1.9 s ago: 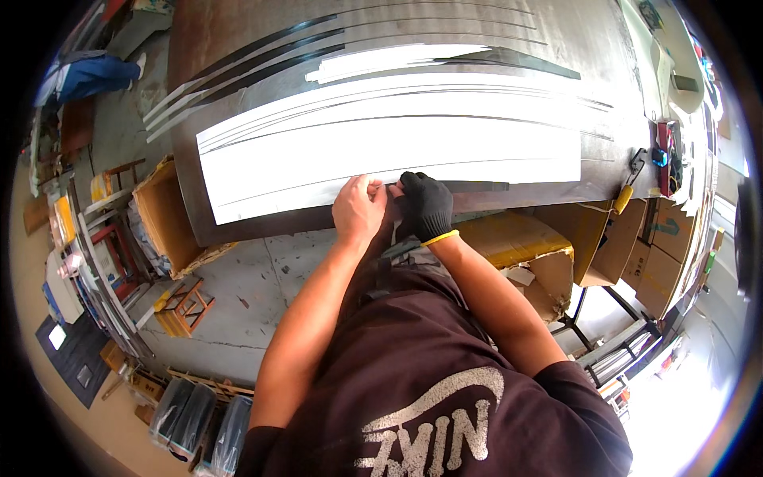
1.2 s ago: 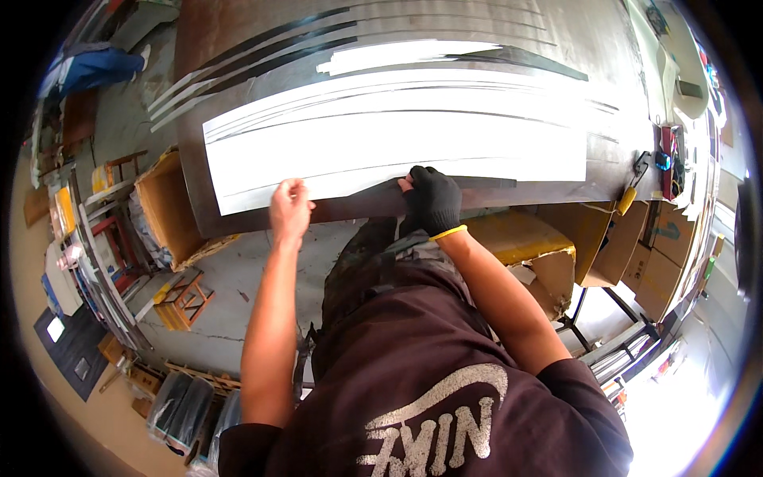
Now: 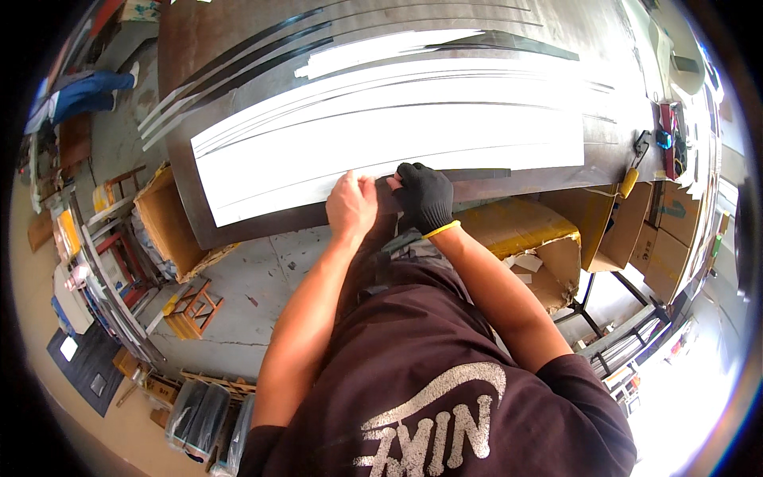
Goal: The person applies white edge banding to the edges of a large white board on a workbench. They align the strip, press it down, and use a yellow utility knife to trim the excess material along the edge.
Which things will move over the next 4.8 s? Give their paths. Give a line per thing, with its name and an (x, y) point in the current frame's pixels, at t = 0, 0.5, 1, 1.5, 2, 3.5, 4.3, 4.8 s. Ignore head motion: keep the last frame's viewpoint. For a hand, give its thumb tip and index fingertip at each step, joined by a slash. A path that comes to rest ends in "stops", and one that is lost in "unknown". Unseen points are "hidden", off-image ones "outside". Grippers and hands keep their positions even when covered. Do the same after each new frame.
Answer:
left hand: (369, 177)/(363, 180) (378, 182)/(375, 181) (378, 177)/(374, 181) (341, 187)/(338, 191) (379, 177)/(364, 178) stops

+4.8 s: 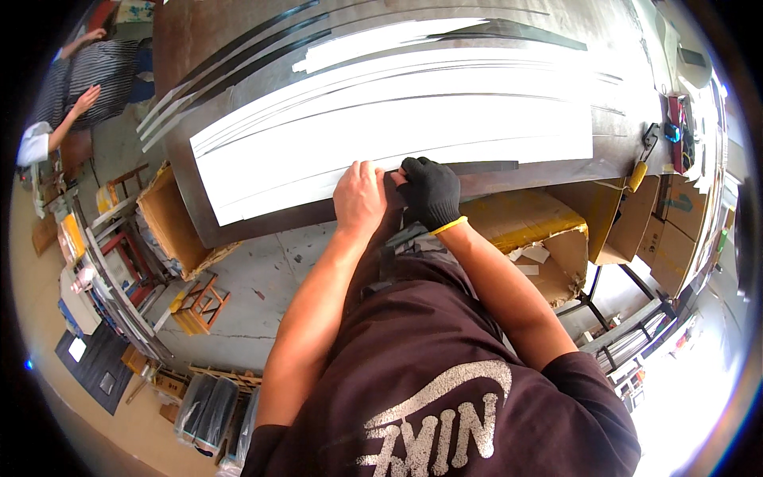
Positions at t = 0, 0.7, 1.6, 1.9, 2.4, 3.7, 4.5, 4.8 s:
long dark glossy film strip: (390, 174) (390, 172) (388, 174) (392, 172) (369, 181) stops
white backing paper strip: hidden hidden hidden hidden (212, 238) (153, 289) (131, 303) (133, 304)
left hand: (379, 171)/(374, 171) (379, 171)/(369, 171) (373, 172)/(368, 172) (381, 171)/(374, 173) (163, 261)/(165, 258) (128, 308)/(126, 303) (97, 357)/(91, 346) (94, 365)/(86, 351)
right hand: (395, 177)/(406, 175) (397, 175)/(408, 175) (395, 174)/(405, 173) (396, 174)/(405, 174) (401, 173)/(415, 173) (418, 163)/(433, 163) (419, 159)/(433, 145) (418, 164)/(428, 157)

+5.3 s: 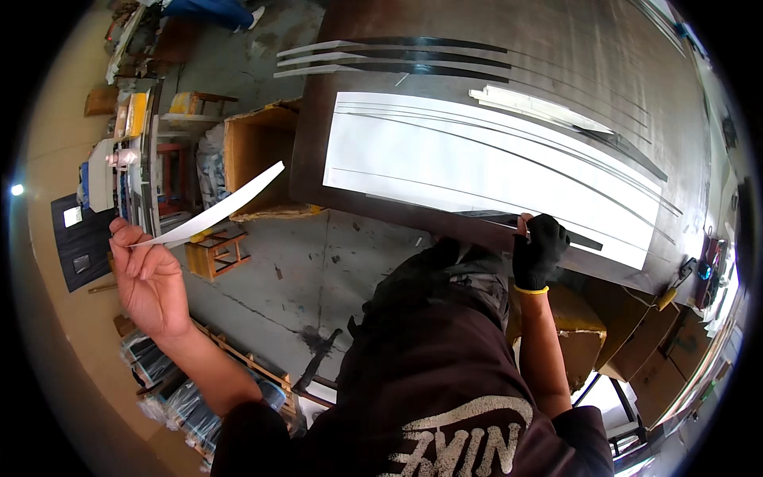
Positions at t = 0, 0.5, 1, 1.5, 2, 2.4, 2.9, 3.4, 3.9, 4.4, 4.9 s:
white backing paper strip: (221, 211) (286, 246) (316, 241) (315, 237) (341, 245) (374, 243) (367, 296) (369, 285) (366, 276) (215, 177) hidden
left hand: (112, 245)/(112, 225) (151, 279)/(152, 261) (182, 286)/(185, 271) (179, 277)/(183, 264) (161, 293)/(148, 279) (364, 249)/(364, 241) (371, 263)/(373, 267) (369, 257)/(369, 263) (365, 257)/(363, 263) (219, 197)/(219, 194) (319, 206)/(308, 196)
right hand: (522, 220)/(529, 223) (384, 240)/(359, 251) (384, 206)/(371, 212) (416, 200)/(394, 205) (414, 202)/(407, 219) (396, 217)/(390, 232) (397, 209)/(390, 229) (382, 248)/(382, 258) (381, 247)/(380, 262) (456, 256)/(448, 255) (532, 257)/(542, 230)

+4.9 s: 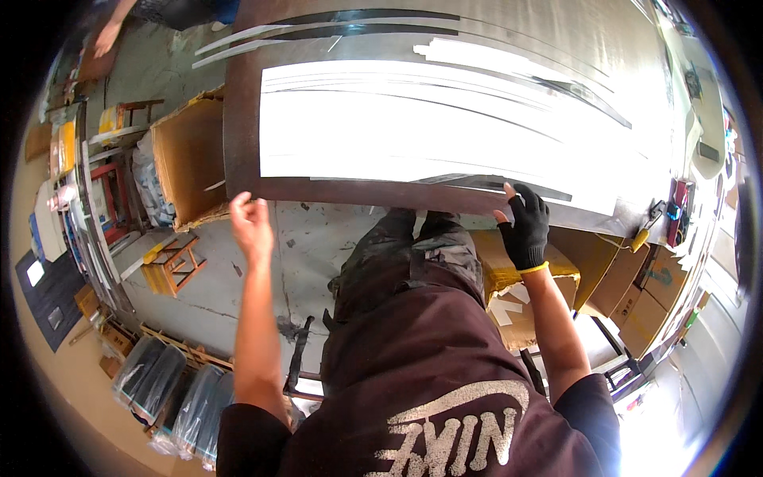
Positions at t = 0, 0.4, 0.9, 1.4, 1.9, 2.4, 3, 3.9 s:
long dark glossy film strip: (459, 180) (443, 187) (448, 193) (472, 207) (446, 190) (443, 189) (439, 179) (390, 167)
left hand: (261, 200)/(248, 192) (348, 229)/(344, 220) (406, 232)/(403, 225) (436, 203)/(442, 188) (351, 181)/(349, 167) (337, 173)/(345, 163) (332, 170)/(349, 157) (287, 174)/(271, 164)
right hand: (499, 214)/(507, 186) (496, 220)/(499, 192) (507, 212)/(503, 205) (525, 210)/(521, 204) (528, 198)/(526, 193) (539, 198)/(536, 188) (362, 182)/(364, 171) (326, 161)/(334, 152)

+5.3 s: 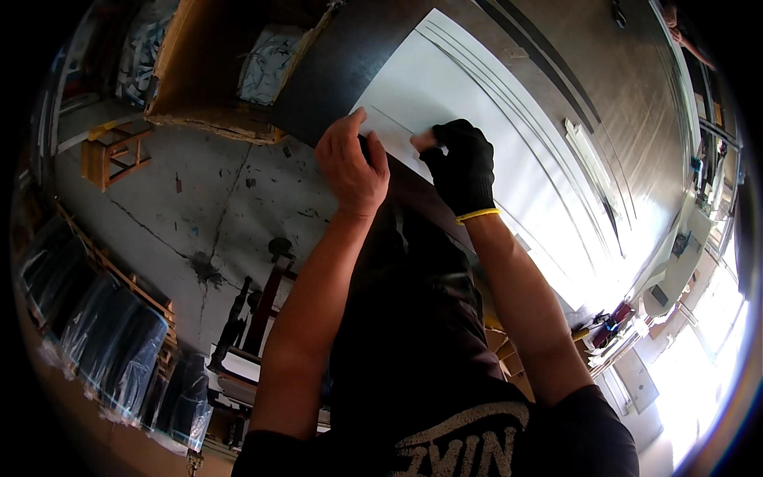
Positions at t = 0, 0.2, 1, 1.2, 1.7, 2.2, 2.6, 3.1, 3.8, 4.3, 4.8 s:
long dark glossy film strip: (501, 215) (502, 216) (500, 216) (500, 216) (498, 216) (497, 216) (499, 215) (479, 210) stops
left hand: (371, 132)/(361, 110) (374, 133)/(366, 113) (372, 136)/(365, 114) (370, 136)/(364, 113) (368, 137)/(362, 112) (367, 141)/(380, 112) (364, 142)/(378, 112) (357, 139)/(371, 111) (350, 134)/(363, 106) stops
right hand: (420, 146)/(426, 141) (419, 144)/(429, 141) (417, 145)/(429, 142) (416, 144)/(427, 140) (414, 144)/(426, 140) (415, 144)/(425, 140) (416, 149)/(422, 146) (481, 219)/(491, 218) (489, 213)/(499, 219) stops

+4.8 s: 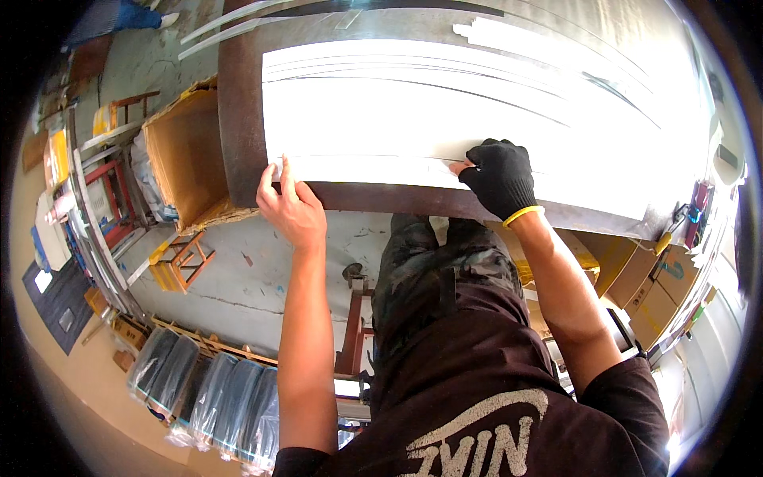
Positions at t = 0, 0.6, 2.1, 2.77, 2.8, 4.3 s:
long dark glossy film strip: (446, 168) (443, 168) (495, 175) (491, 174) stops
left hand: (293, 181)/(285, 155) (293, 177)/(283, 157) (421, 189)/(415, 153) (406, 185)/(395, 151) stops
right hand: (455, 165)/(470, 168) (452, 166)/(468, 168) (508, 182)/(518, 177) (569, 194)/(571, 195) (570, 195)/(572, 197) (557, 181)/(562, 182)

